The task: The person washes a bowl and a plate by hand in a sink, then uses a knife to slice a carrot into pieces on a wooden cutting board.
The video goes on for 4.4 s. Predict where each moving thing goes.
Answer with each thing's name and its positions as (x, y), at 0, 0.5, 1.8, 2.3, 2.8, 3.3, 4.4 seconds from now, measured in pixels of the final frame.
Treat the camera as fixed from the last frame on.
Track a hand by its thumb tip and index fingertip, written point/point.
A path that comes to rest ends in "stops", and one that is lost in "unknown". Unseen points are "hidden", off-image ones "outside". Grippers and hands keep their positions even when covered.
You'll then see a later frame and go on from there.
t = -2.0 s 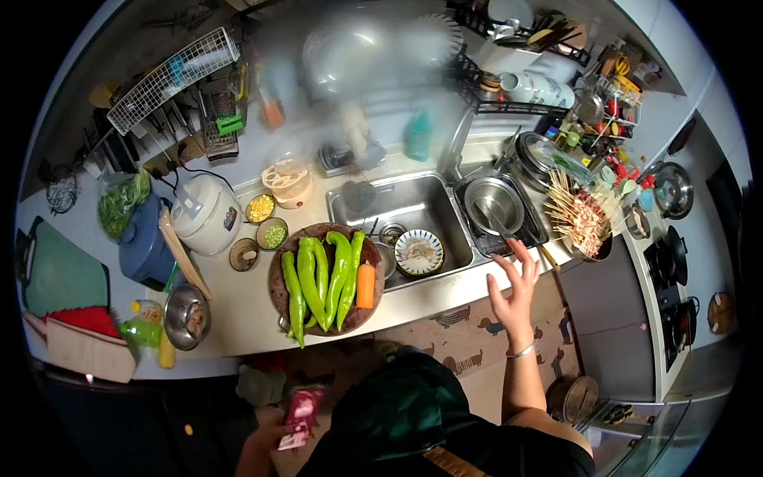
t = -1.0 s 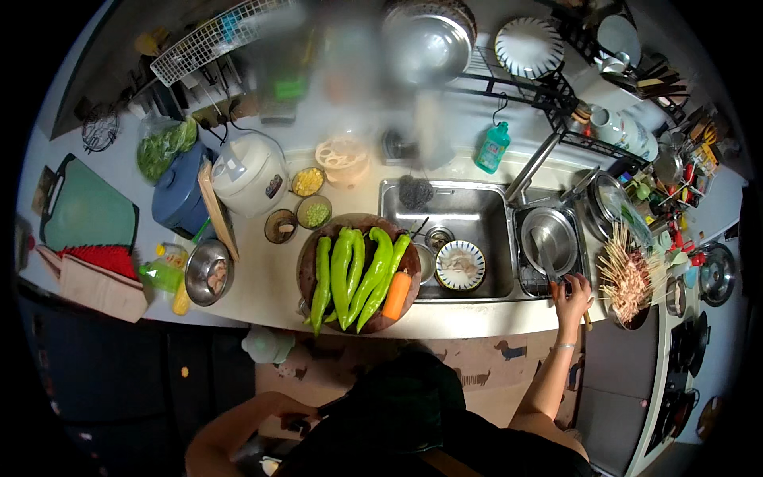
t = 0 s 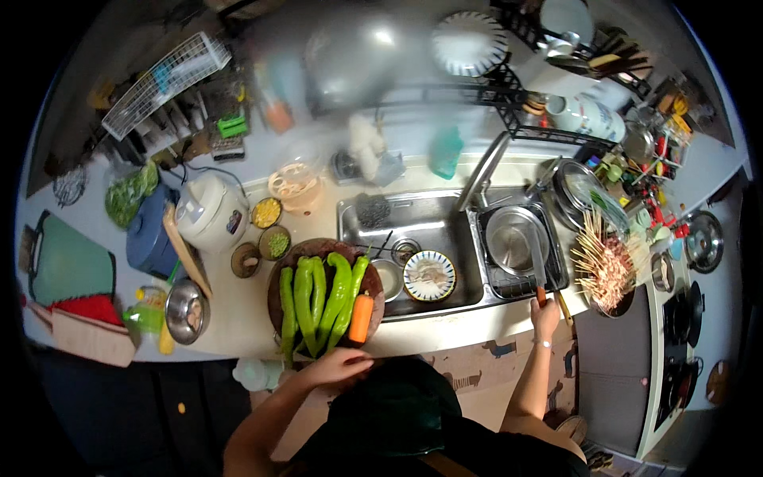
kitchen knife with brown handle: (538, 262) (546, 295) (476, 251) (388, 285) (412, 332) (420, 299) (342, 253)
large stainless steel bowl: (516, 240) (504, 235) (337, 274) (248, 308) (251, 293) (235, 299) (235, 299)
peeled carrot: (360, 318) (360, 318) (360, 318) (360, 318) (360, 318) (365, 303) (307, 306)
left hand: (370, 365)/(371, 362) (485, 253)/(484, 255) (306, 302)/(306, 294) (238, 336)/(238, 331) (236, 319)/(234, 315) (378, 320)/(364, 293) (314, 295)/(321, 288)
right hand: (533, 300)/(543, 304) (531, 335)/(528, 338) (477, 328)/(477, 321) (390, 349)/(391, 350) (409, 383)/(402, 390) (415, 349)/(410, 359) (340, 304)/(343, 302)

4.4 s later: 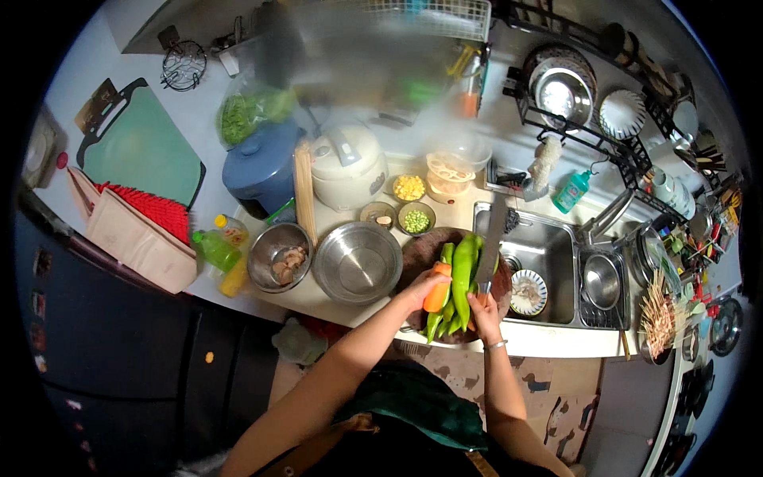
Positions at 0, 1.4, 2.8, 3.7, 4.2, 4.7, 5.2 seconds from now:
kitchen knife with brown handle: (490, 247) (410, 255) (482, 262) (485, 271) (480, 270) stops
bunch of long green peppers: (458, 286) (347, 272) stops
peeled carrot: (438, 287) (339, 237) (438, 274) stops
white bowl with blue stripes: (527, 292) (527, 292) (518, 296) (518, 297) (555, 274) (549, 266) (557, 270)
left hand: (448, 279)/(451, 275) (346, 248)/(340, 234) (502, 309)/(503, 296) (477, 311)/(477, 301) (486, 306)/(484, 297) (533, 272)/(532, 266) (537, 267)/(534, 267)
right hand: (470, 294)/(471, 293) (396, 303)/(395, 305) (535, 312)/(535, 317) (533, 302)/(534, 306) (563, 274)/(567, 276) (585, 259)/(587, 262) (544, 262)/(556, 243)

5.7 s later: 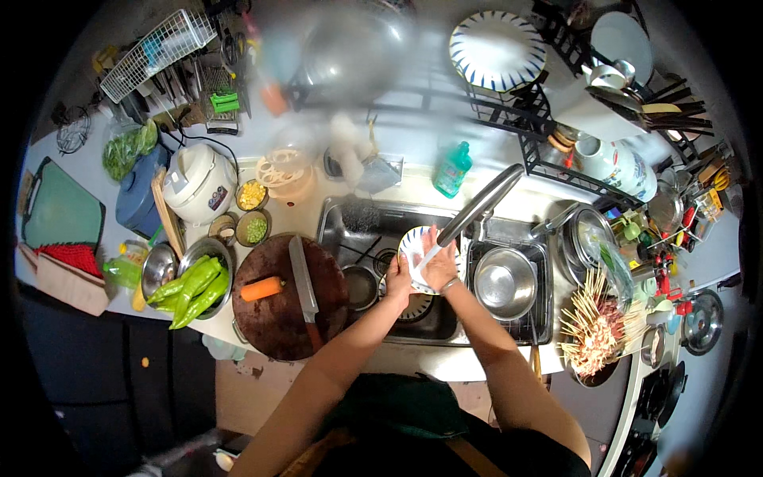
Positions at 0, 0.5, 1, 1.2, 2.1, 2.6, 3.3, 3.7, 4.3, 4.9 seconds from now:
peeled carrot: (261, 289) (261, 289) (261, 289) (261, 289) (261, 289) (261, 289) (261, 289) (270, 286) (221, 317) (250, 307)
white bowl with blue stripes: (429, 259) (426, 265) (415, 249) (400, 247) (408, 251) (390, 270) (390, 276) (381, 276) (282, 271) (300, 253)
left hand: (401, 255)/(409, 254) (410, 267)/(413, 269) (387, 248)/(384, 261) (378, 248)/(371, 258) (376, 257)/(377, 258) (374, 271)/(372, 264) (362, 278)/(362, 281) (278, 296)/(269, 279) (232, 322)/(229, 312) (257, 303)/(268, 299)
right hand: (416, 257)/(426, 232) (459, 231)/(442, 223) (451, 251)/(427, 237) (435, 243)/(416, 235) (431, 249)/(413, 239) (510, 216)/(504, 219) (410, 288)/(407, 304) (401, 291)/(402, 303) (301, 287)/(300, 299) (335, 323)/(351, 312)

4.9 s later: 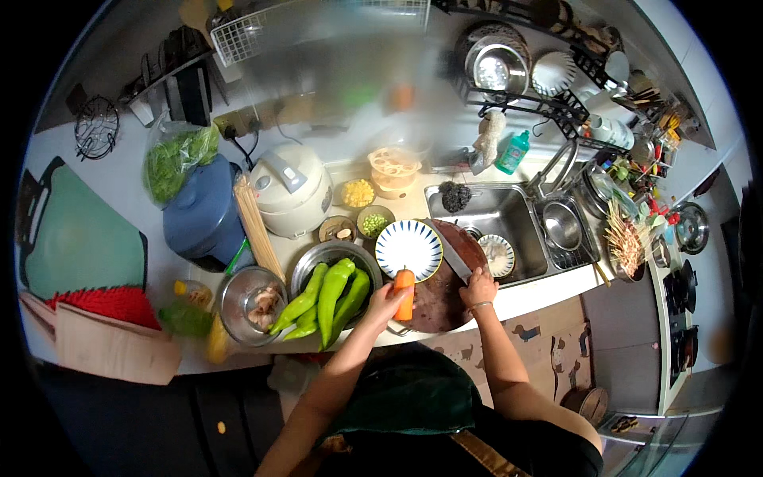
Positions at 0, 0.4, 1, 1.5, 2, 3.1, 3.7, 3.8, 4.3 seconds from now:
kitchen knife with brown handle: (454, 259) (496, 254) (491, 279) (467, 307) (463, 306) (466, 308) (458, 310) (458, 309) (458, 304)
peeled carrot: (403, 293) (413, 269) (426, 291) (423, 299) stops
left hand: (408, 287)/(407, 285) (417, 259)/(412, 263) (427, 303)/(415, 289) (422, 315)/(407, 303) stops
right hand: (466, 288)/(478, 273) (499, 297)/(511, 297) (498, 320)/(501, 318) (488, 344)/(490, 339) (488, 344)/(490, 340) (485, 349)/(489, 341) (474, 344)/(485, 344) stops

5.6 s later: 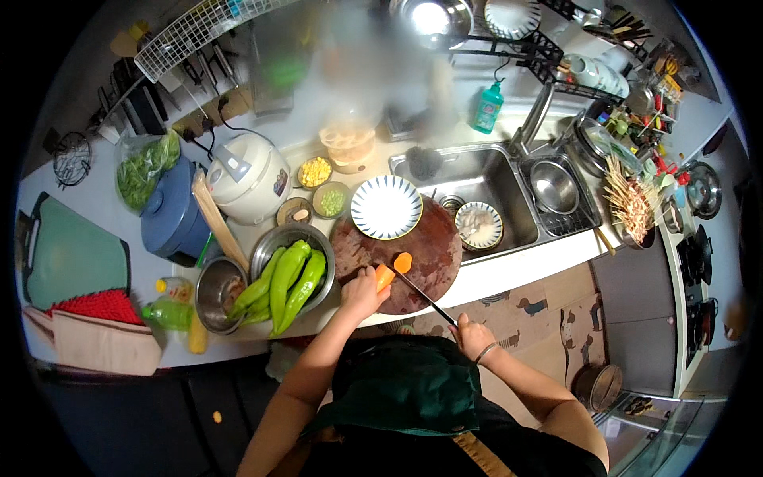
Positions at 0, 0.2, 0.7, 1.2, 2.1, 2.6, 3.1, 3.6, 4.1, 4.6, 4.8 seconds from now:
kitchen knife with brown handle: (418, 291) (422, 291) (464, 266) (448, 275) (441, 279) (437, 279) (431, 280) (427, 266) (418, 269) (421, 266) (423, 264)
peeled carrot: (381, 278) (382, 278) (380, 276) (388, 269) (389, 264) (389, 270) (393, 268) (383, 260) (384, 255) stops
left hand: (388, 288)/(371, 276) (389, 288)/(370, 277) (389, 285)/(371, 277) (387, 268)/(376, 255) (387, 278)/(376, 263) (385, 265)/(373, 252) (396, 267)/(368, 256) (390, 272)/(373, 252) (391, 265)/(381, 244) stops
right hand: (451, 328)/(464, 326) (460, 322)/(472, 318) (490, 301)/(501, 301) (474, 312)/(484, 313) (466, 316)/(476, 318) (464, 317)/(474, 317) (458, 317)/(469, 316) (458, 310)/(471, 310) stops

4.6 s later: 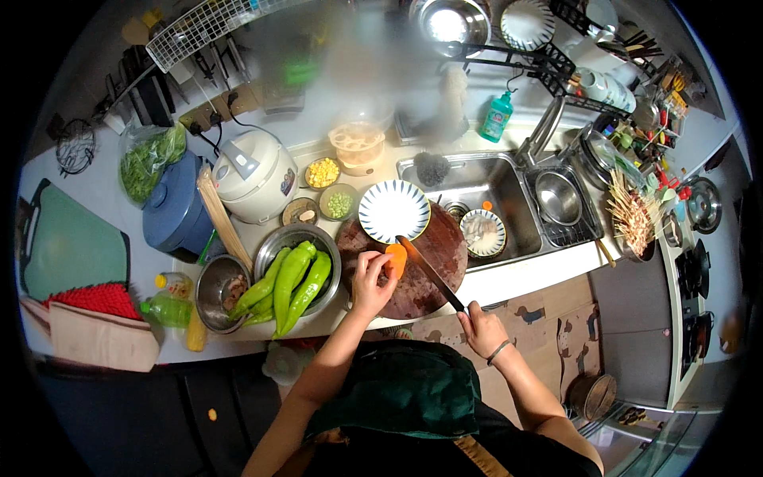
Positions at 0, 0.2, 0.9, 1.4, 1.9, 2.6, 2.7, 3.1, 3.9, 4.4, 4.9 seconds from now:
kitchen knife with brown handle: (428, 272) (430, 270) (420, 277) (418, 280) (416, 280) (410, 272) (407, 272) (413, 277) (418, 278) (408, 291) (411, 286)
peeled carrot: (395, 260) (396, 260) (390, 273) (391, 274) (391, 274) (392, 275) (391, 275) (401, 280) (406, 280) (398, 294) (403, 290)
left hand: (396, 273)/(389, 256) (396, 271)/(390, 253) (387, 272)/(372, 260) (388, 275)/(373, 260) (388, 276)/(375, 259) (389, 277)/(376, 259) (389, 276)/(377, 258) (393, 280)/(382, 266) (407, 291)/(399, 273) (401, 300)/(391, 285) (409, 301)/(395, 285)
right hand: (460, 314)/(474, 315) (460, 312)/(474, 313) (451, 317)/(464, 317) (447, 312)/(462, 309) (446, 313)/(461, 310) (437, 301)/(450, 297) (433, 299)/(447, 296) (439, 307)/(453, 301) (436, 311)/(450, 312) (428, 326)/(444, 325) (431, 321)/(444, 320)

